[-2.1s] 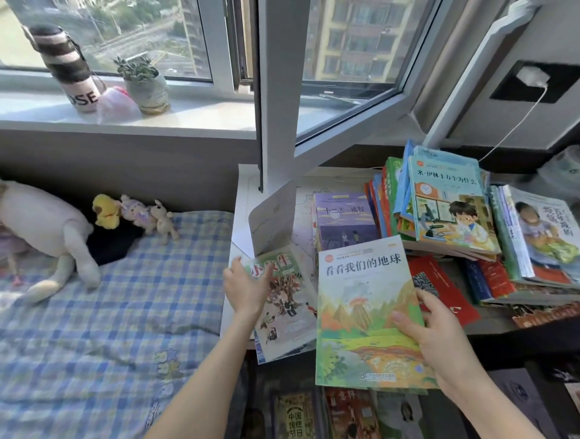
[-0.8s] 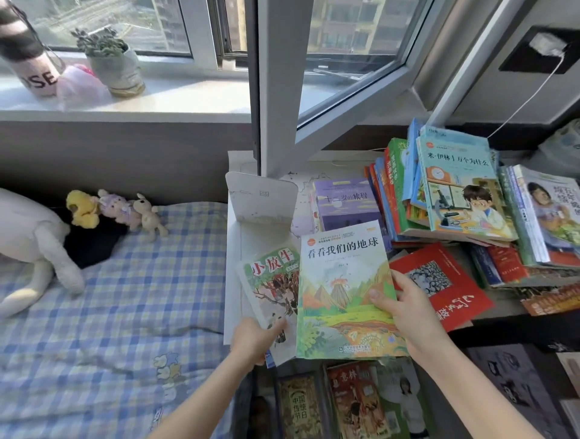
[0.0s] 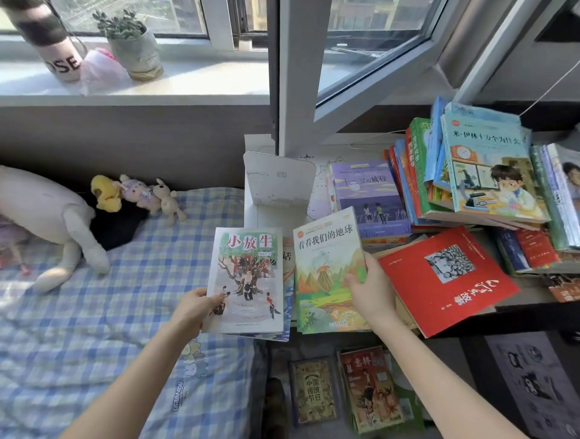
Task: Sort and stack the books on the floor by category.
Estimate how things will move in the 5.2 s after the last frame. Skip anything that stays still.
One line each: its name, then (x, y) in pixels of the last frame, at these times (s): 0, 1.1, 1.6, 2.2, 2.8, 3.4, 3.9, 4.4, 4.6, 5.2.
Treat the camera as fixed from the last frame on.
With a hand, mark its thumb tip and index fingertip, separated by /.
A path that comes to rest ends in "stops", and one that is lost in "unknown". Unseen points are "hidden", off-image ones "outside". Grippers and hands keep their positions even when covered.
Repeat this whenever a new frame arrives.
green and yellow volcano-cover book: (332, 273) (361, 276) stops
white and green tree-cover book: (246, 280) (279, 266) (288, 267) (324, 275) (402, 275) (374, 217) (373, 207) stops
red book with black-and-white photo: (448, 278) (450, 275) (446, 274) (464, 281) (492, 284) stops
white book with girl on cover: (567, 190) (567, 190) (567, 190) (567, 190) (567, 190) (567, 190) (567, 190) outside outside (436, 215)
blue and white mythology book: (286, 294) (254, 278) stops
left hand: (225, 293)/(225, 298) (257, 274)/(260, 273) (268, 272)/(270, 271) (299, 281)/(305, 279) (376, 283)/(379, 277) (324, 243)/(329, 242) (358, 211)/(366, 209) (439, 191)/(446, 191) (451, 192)/(459, 192) (428, 216)/(441, 211)
right hand: (348, 274)/(354, 250) (380, 318)/(402, 273) (388, 325)/(400, 288) (439, 345)/(433, 298) (428, 305)/(430, 288) (401, 234)/(398, 220) (524, 208)/(513, 198) outside outside (425, 279)/(433, 250)

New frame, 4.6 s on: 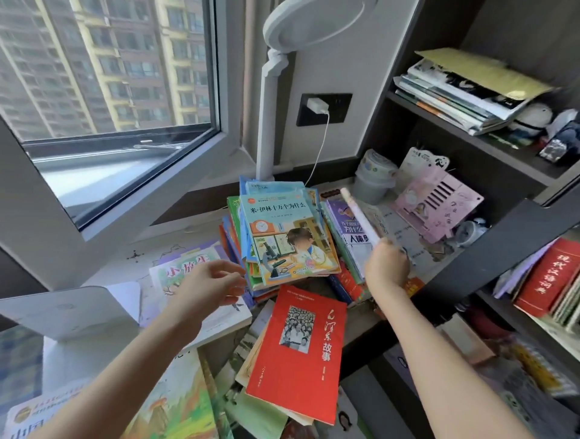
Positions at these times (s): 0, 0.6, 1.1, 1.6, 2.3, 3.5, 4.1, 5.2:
white book with girl on cover: (364, 222) (218, 318) outside (194, 437) (206, 300) (181, 300) (181, 300) hidden
purple and white human body book: (349, 231) (349, 231) (349, 231) (349, 231) (349, 231) (363, 199) (192, 401) (195, 303)
book with village houses on cover: hidden hidden hidden hidden hidden (334, 234) hidden outside
left hand: (241, 277)/(247, 275) (202, 325)/(219, 310) outside outside (184, 327)/(180, 324) (269, 295)/(268, 272) (172, 420)/(164, 363) outside
right hand: (383, 247)/(383, 247) (191, 417)/(203, 370) outside/(220, 433) (224, 429)/(208, 416) (283, 269)/(285, 251) (380, 253)/(389, 273) outside (217, 317)/(214, 311)

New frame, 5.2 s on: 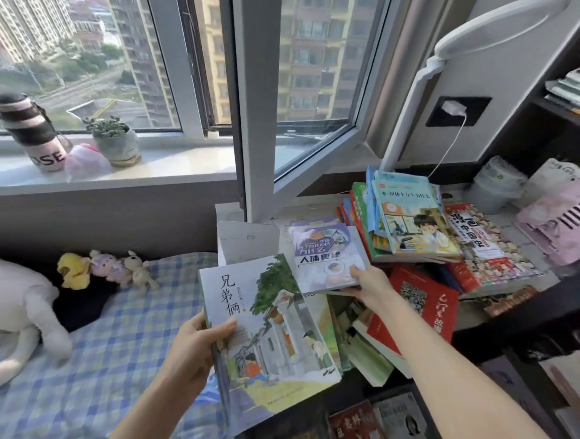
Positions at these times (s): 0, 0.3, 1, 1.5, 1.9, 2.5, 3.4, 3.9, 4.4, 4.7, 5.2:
purple and white human body book: (328, 258) (334, 251) (301, 233) (301, 233) (301, 233) (301, 233) (301, 233) (301, 233) hidden hidden hidden
book with village houses on cover: (270, 337) (302, 304) (338, 258) stops
thick red comic history book set: (482, 246) (482, 246) (482, 246) (481, 237) (486, 234) (487, 232) (538, 190) (492, 248) outside outside outside
left hand: (238, 324)/(239, 313) (279, 290)/(277, 281) (315, 249)/(311, 244) (332, 242)/(333, 237) (327, 238)/(328, 231) (338, 236)/(339, 228) (392, 220)/(394, 216) (428, 220)/(451, 238) (452, 410)/(428, 395) outside outside
right hand: (349, 270)/(345, 266) (368, 274)/(367, 271) (461, 277)/(478, 260) (474, 269)/(474, 247) (464, 282)/(479, 241) (474, 264)/(472, 221) (556, 136)/outside outside outside/(549, 435) outside outside

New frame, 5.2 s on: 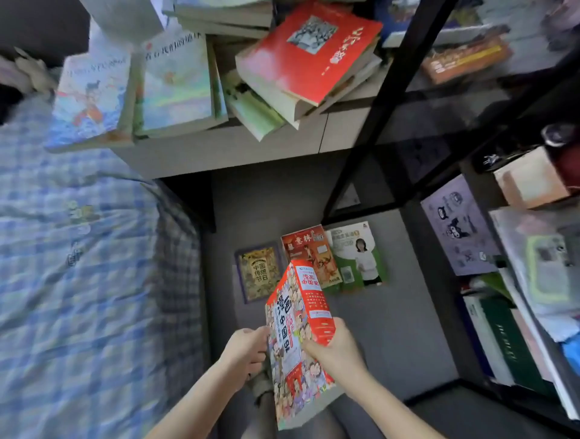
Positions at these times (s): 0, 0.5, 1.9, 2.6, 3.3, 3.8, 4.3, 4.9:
thick red comic history book set: (303, 344) (283, 306) (339, 330) (286, 330) (282, 318) stops
blue comic physics book set: (426, 23) (426, 23) (426, 23) (426, 23) (426, 23) (426, 23) (426, 23) outside
left hand: (269, 328)/(264, 339) (272, 312)/(271, 326) (331, 345)/(323, 339) (272, 346)/(271, 335) (238, 274)/(247, 268) (305, 111)/(309, 114) outside outside
right hand: (303, 343)/(316, 326) (289, 311)/(297, 302) (356, 348)/(352, 333) (305, 339)/(297, 333) (317, 268)/(310, 268) (372, 44)/(356, 60) outside (394, 38)/(415, 12)

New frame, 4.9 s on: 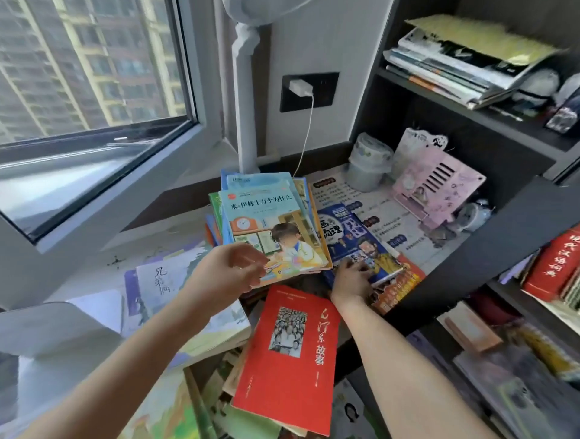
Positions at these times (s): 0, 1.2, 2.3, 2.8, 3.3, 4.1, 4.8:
blue comic physics book set: (356, 244) (272, 144) (218, 360) outside outside outside outside
left hand: (259, 263)/(270, 265) (326, 151)/(286, 144) (143, 423)/(193, 347) outside outside outside outside
right hand: (344, 283)/(351, 260) (282, 242)/(305, 200) (271, 350)/(266, 325) outside outside outside outside

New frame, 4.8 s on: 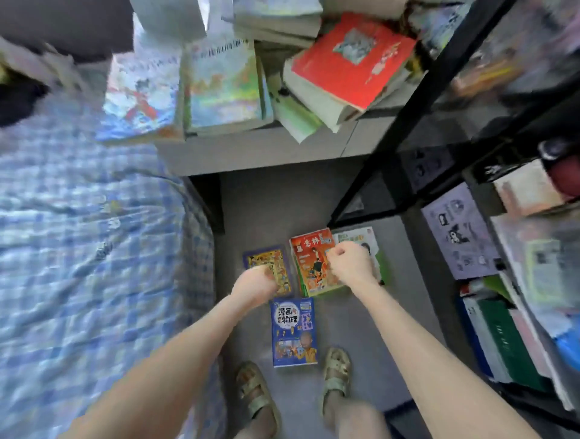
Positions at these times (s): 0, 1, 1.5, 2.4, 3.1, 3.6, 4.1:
blue and orange book with calligraphy: (462, 50) (462, 50) (462, 50) (469, 54) (459, 80) (461, 86) (462, 85)
left hand: (270, 276)/(270, 280) (326, 39)/(329, 33) outside outside outside stops
right hand: (336, 252)/(329, 260) (430, 18)/(416, 26) outside (445, 3)/outside (431, 72)/(458, 25) (439, 67)/(461, 27) (430, 62)/(457, 34)

